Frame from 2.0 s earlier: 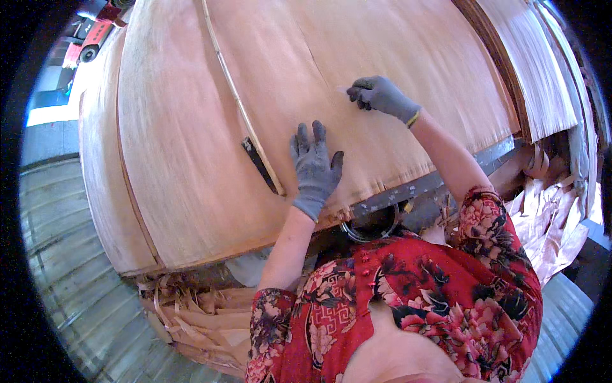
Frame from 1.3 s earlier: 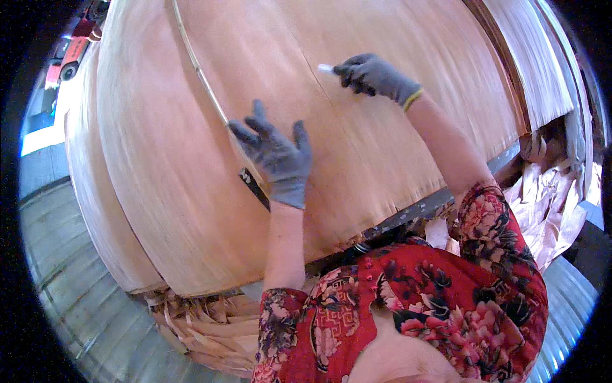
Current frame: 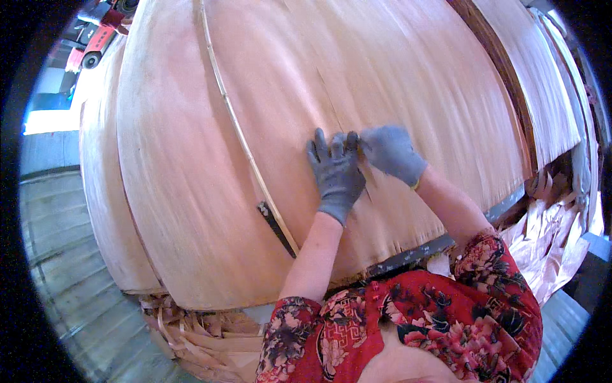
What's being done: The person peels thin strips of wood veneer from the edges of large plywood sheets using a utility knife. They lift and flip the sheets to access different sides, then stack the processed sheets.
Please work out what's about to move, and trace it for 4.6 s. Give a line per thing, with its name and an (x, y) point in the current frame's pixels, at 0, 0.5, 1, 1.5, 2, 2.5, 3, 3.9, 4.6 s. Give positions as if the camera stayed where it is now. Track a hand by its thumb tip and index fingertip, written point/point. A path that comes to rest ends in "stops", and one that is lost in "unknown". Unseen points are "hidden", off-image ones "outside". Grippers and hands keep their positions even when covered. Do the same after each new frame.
black utility knife: (276, 229) (276, 229) (276, 229) (276, 229) (276, 229) (276, 229) (284, 223) (294, 180) (349, 252)
long thin bamboo stick: (229, 110) (229, 110) (229, 110) (229, 110) (229, 110) (229, 110) (232, 118) (233, 85) (259, 136)
left hand: (354, 159)/(354, 134) (354, 164)/(354, 134) (329, 125)/(312, 96) (328, 125)/(309, 97) (326, 120)/(308, 93) (278, 290)/(273, 278) (257, 323)/(239, 322) (218, 288)/(204, 291) (194, 304)/(190, 296)
right hand: (365, 146)/(366, 149) (337, 73)/(336, 79) (325, 72)/(336, 78) (324, 72)/(347, 69) (335, 92)/(341, 76) (292, 192)/(288, 167) (289, 209)/(272, 199) (306, 197)/(298, 167) (347, 262)/(350, 255)

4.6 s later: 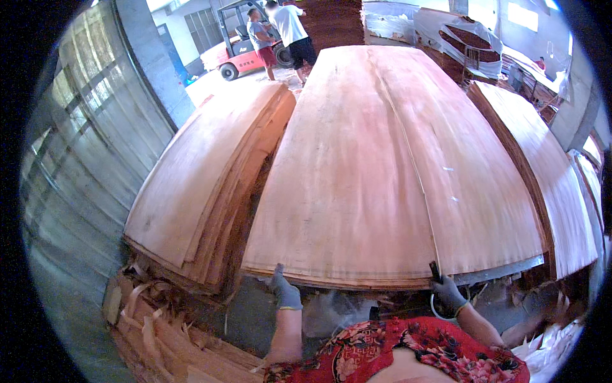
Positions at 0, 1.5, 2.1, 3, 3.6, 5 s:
black utility knife: (435, 273) (415, 265) (466, 287) hidden hidden (439, 286)
long thin bamboo stick: (418, 177) (435, 227) (443, 208) (438, 218) (433, 224) (413, 296)
large wood veneer sheet: (387, 158) (387, 158) (387, 158) (387, 158) (378, 165) (439, 173)
left hand: (280, 264)/(272, 261) (391, 304)/(391, 296) (298, 276)/(282, 269) (300, 273)/(269, 267) (290, 265)/(262, 266) (467, 247)/(468, 236)
right hand: (430, 282)/(432, 280) (402, 278)/(396, 272) (456, 293)/(454, 294) (451, 313)/(449, 319) (443, 314)/(442, 317) (432, 294)/(428, 291)

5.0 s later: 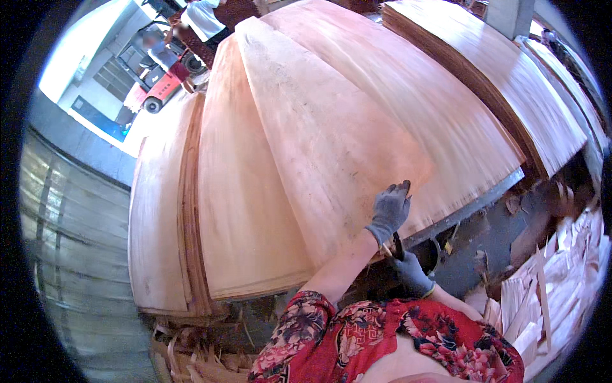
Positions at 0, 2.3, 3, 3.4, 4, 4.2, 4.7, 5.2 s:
black utility knife: (398, 246) (588, 144) (589, 127) (590, 131) stops
large wood veneer sheet: (354, 120) (526, 90) (546, 85) (549, 88) (543, 94) (542, 98) (534, 126) (540, 139)
left hand: (410, 197)/(407, 183) (499, 192)/(504, 180) (539, 128)/(529, 129) (549, 138)/(543, 139) (558, 142)/(552, 145) (558, 150)/(554, 152) (550, 167)/(547, 171) (549, 171)/(552, 173)
right hand: (389, 259)/(386, 256) (586, 147)/(587, 151) (587, 129)/(588, 133) (589, 133)/(589, 135) (590, 136)/(589, 134) (590, 134)/(589, 132) (591, 131)/(590, 126) (589, 136)/(588, 130)

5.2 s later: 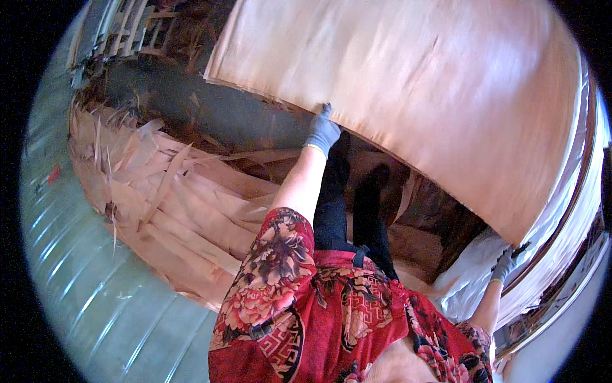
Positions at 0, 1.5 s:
black utility knife: (519, 251) (470, 281)
large wood veneer sheet: (421, 77) (462, 49)
left hand: (325, 104)/(333, 115) (313, 97)/(314, 104)
right hand: (513, 244)/(527, 243) (471, 281)/(474, 280)

